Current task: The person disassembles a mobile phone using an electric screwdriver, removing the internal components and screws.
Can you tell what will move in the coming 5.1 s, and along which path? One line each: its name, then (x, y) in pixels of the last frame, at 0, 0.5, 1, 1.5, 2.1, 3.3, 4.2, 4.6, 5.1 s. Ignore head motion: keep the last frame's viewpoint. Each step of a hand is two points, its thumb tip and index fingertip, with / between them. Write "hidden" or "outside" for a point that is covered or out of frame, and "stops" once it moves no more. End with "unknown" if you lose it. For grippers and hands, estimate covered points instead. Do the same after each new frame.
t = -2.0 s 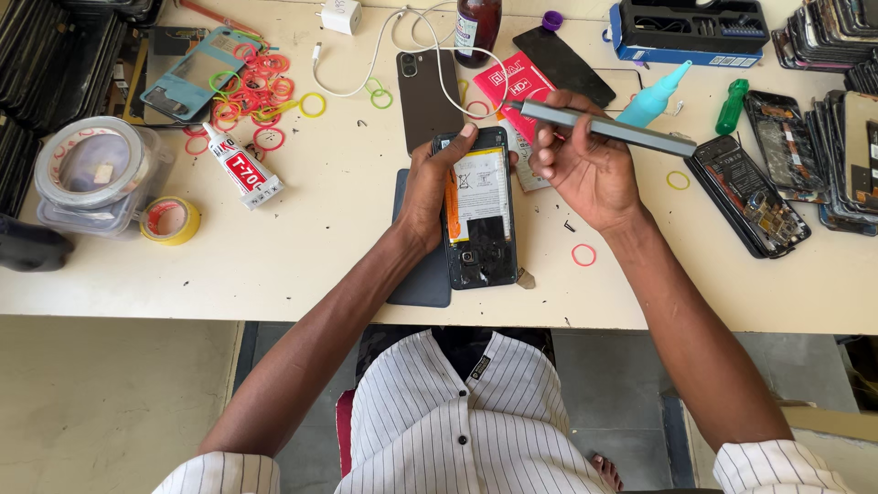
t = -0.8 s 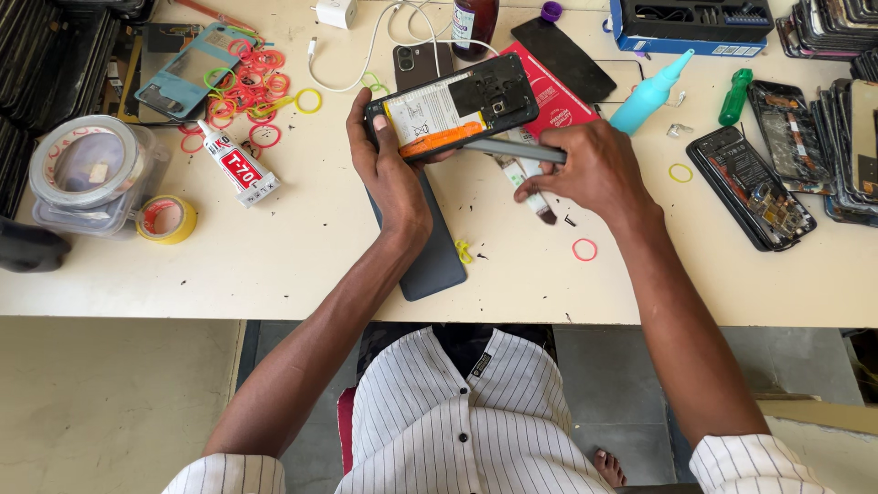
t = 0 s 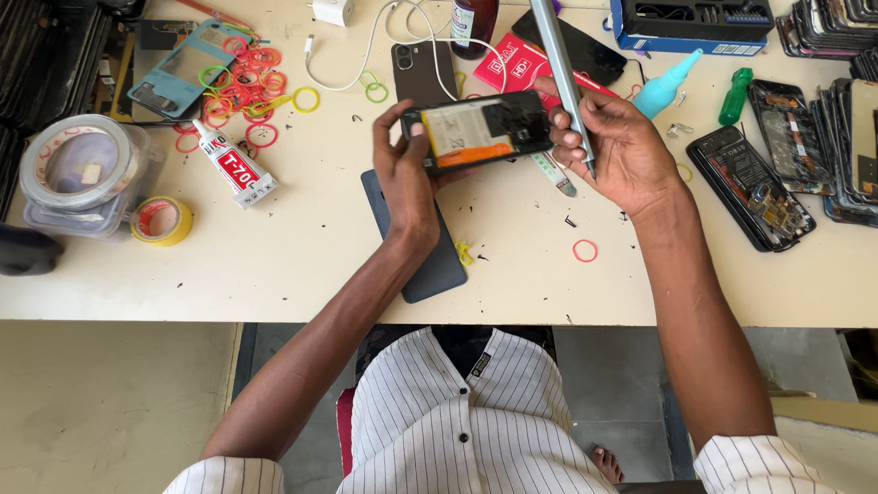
opened black phone with exposed battery: (477, 132) (506, 181) (512, 184) (509, 184) (514, 181) (493, 143) (508, 154) stops
gray electric screwdriver: (564, 80) (528, 103) (557, 102) (553, 113) (580, 108) (607, 114) (583, 124) stops
left hand: (416, 127)/(409, 104) (477, 155)/(473, 146) (440, 127)/(488, 146) (443, 130)/(483, 148) (457, 156)/(486, 142) (488, 181)/(490, 138) (487, 199)/(490, 141) (484, 209)/(491, 135) (482, 203)/(490, 133)
right hand: (582, 101)/(544, 82) (534, 142)/(507, 113) (543, 129)/(530, 103) (546, 131)/(527, 101) (556, 123)/(560, 92) (577, 117)/(585, 101) (546, 132)/(583, 99) (544, 129)/(577, 109) (545, 131)/(572, 109)

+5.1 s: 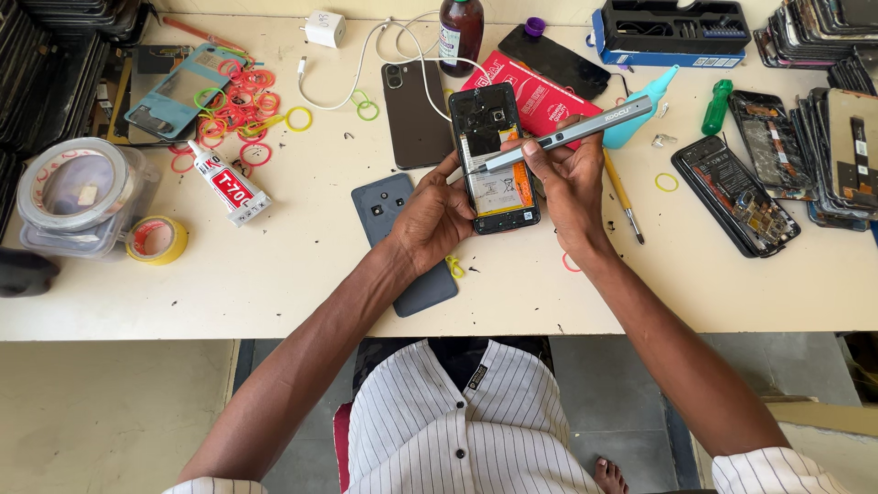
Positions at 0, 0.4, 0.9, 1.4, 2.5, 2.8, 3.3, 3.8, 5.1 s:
opened black phone with exposed battery: (494, 159) (492, 160) (489, 157) (485, 158) (488, 160) (489, 161) (486, 160) (487, 158) (490, 204)
gray electric screwdriver: (564, 136) (561, 135) (557, 136) (550, 138) (547, 139) (545, 140) (536, 147) (542, 138) (579, 116)
left hand: (469, 214)/(476, 145) (460, 191)/(474, 145) (461, 187)/(474, 142) (459, 182)/(473, 144) (460, 181)/(477, 147) (460, 184)/(476, 147) (458, 182)/(480, 146) (458, 180)/(476, 147) (492, 178)/(486, 172)
right hand: (529, 142)/(555, 120) (527, 144)/(552, 124) (523, 148)/(542, 118) (518, 156)/(540, 106) (517, 160)/(530, 119) (514, 163)/(529, 119) (511, 171)/(525, 145) (519, 163)/(532, 135) (552, 124)/(563, 99)

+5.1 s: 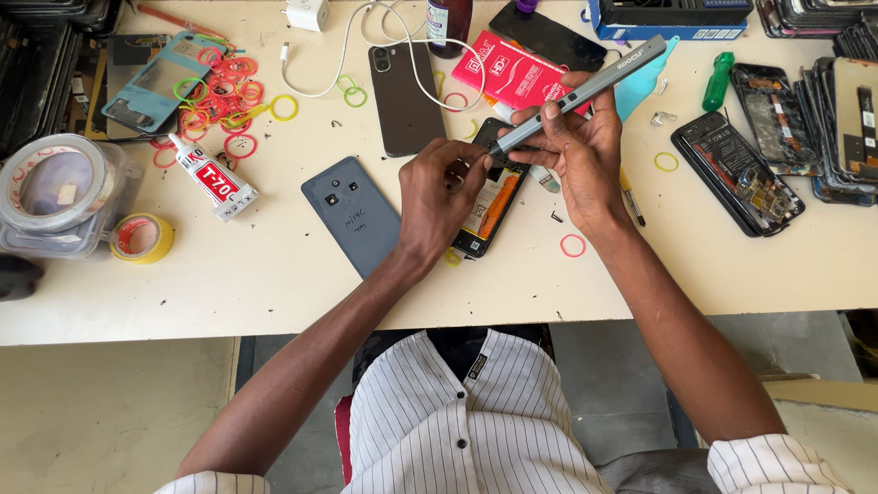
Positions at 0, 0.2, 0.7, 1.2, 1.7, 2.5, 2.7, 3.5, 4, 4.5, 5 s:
opened black phone with exposed battery: (488, 195) (488, 195) (488, 195) (488, 195) (488, 195) (488, 195) (498, 183) (499, 186) (504, 193) (498, 187) (471, 162)
gray electric screwdriver: (578, 96) (582, 93) (581, 98) (597, 113) (632, 105) (636, 108) (637, 126) (645, 122) (606, 98) (632, 90) (581, 75)
left hand: (488, 163)/(481, 157) (482, 157)/(475, 154) (476, 155)/(481, 155) (480, 156)/(476, 154) (439, 122)/(443, 121) (455, 143)/(452, 112) (526, 197)/(462, 128) (483, 158)/(478, 125) (511, 232)/(478, 124) (519, 219)/(458, 93) (496, 163)/(490, 141)
right hand: (549, 104)/(560, 78) (546, 107)/(560, 77) (531, 118)/(557, 81) (512, 139)/(515, 126) (539, 107)/(564, 83) (546, 108)/(577, 86) (559, 101)/(590, 83) (559, 105)/(585, 80) (564, 113)/(572, 65) (634, 83)/(604, 57) (558, 104)/(553, 105)

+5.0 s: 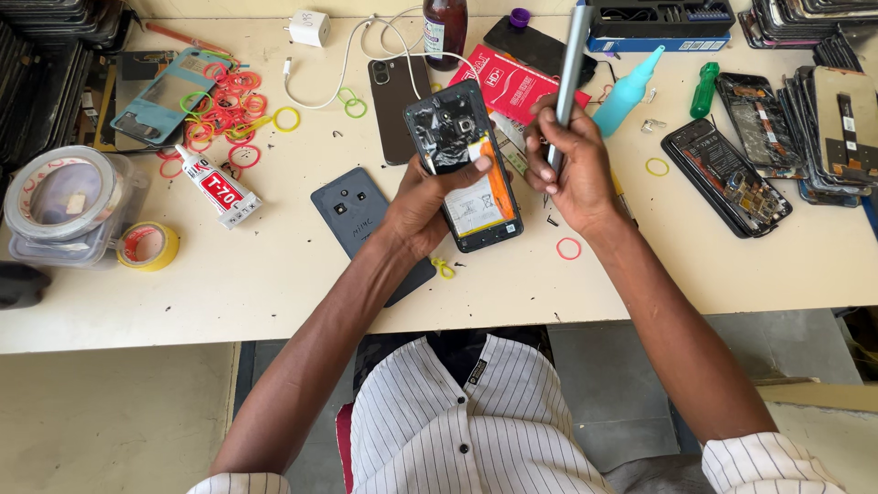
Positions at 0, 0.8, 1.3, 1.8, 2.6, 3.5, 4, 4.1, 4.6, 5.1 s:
opened black phone with exposed battery: (464, 166) (461, 176) (483, 223) (466, 208) (465, 215) (475, 201) (484, 214) (498, 212) (539, 201) (513, 209)
gray electric screwdriver: (568, 85) (535, 104) (523, 105) (532, 104) (570, 94) (550, 107) (500, 156) (516, 163) (558, 149) (530, 158)
light blue squeeze bottle: (626, 95) (626, 95) (626, 95) (626, 95) (626, 95) (626, 95) (626, 95) (625, 116) (622, 172) (632, 87)
left hand: (488, 168)/(483, 148) (368, 110)/(460, 119) (486, 156)/(537, 185) (412, 117)/(472, 131) (410, 128)/(456, 135) (448, 129)/(457, 118) (495, 147)/(492, 144) (511, 144)/(509, 138) (557, 131)/(548, 129) (530, 144)/(519, 146)
right hand: (547, 112)/(542, 114) (513, 164)/(523, 160) (558, 104)/(508, 112) (549, 106)/(513, 101) (572, 98)/(553, 84) (534, 118)/(529, 96) (501, 180)/(502, 150) (553, 148)/(535, 126) (631, 167)/(597, 149) (600, 117)/(615, 99)

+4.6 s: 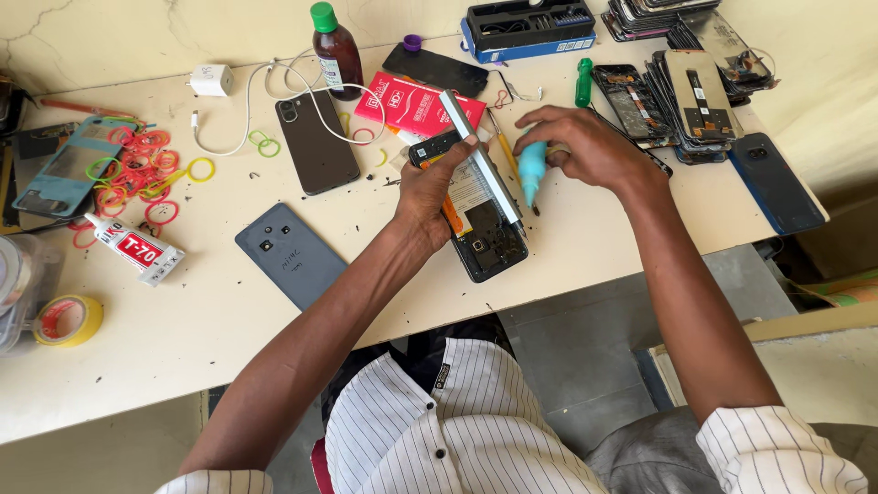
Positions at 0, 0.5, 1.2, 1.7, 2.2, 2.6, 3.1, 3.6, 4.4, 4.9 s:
opened black phone with exposed battery: (469, 206) (448, 216) (410, 228) (406, 207) (425, 213) (428, 199) (420, 189) stops
gray electric screwdriver: (480, 158) (458, 169) (433, 166) (439, 131) (456, 118) (462, 127) (461, 137) (452, 136) stops
light blue squeeze bottle: (532, 170) (536, 95) stops
left hand: (474, 142)/(469, 141) (454, 156)/(447, 160) (363, 159)/(391, 154) (355, 162)/(375, 167) (380, 200)/(375, 165) (396, 211)/(393, 169) (376, 206)/(390, 158) (376, 200)/(389, 153) stops
right hand: (553, 165)/(519, 153) (520, 125)/(530, 107) (443, 199)/(432, 178) (453, 145)/(420, 133) (445, 132)/(439, 115) (435, 140)/(441, 122) (428, 154)/(444, 131) (418, 151)/(427, 136) stops

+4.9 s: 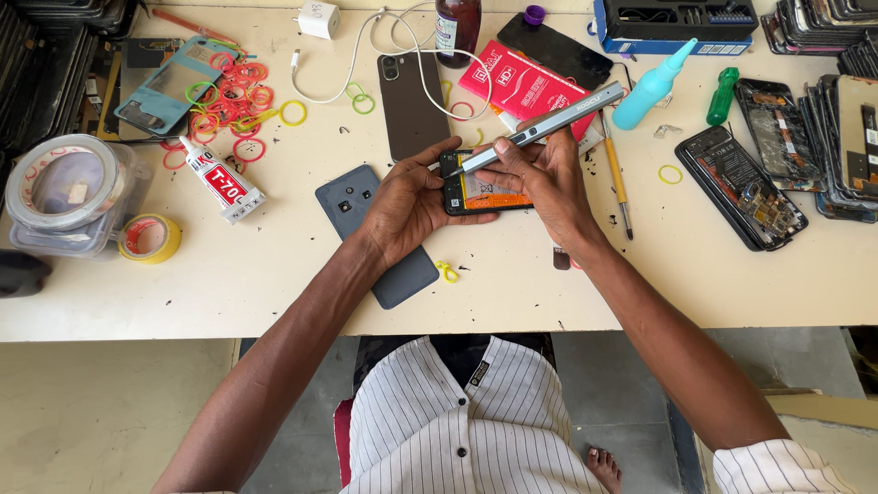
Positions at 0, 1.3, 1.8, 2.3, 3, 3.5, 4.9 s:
right hand: (503, 143)/(516, 127) (502, 140)/(509, 128) (498, 145)/(507, 126) (499, 149)/(511, 134) (498, 150)/(503, 134) (497, 150)/(494, 141) (496, 147)/(502, 134)

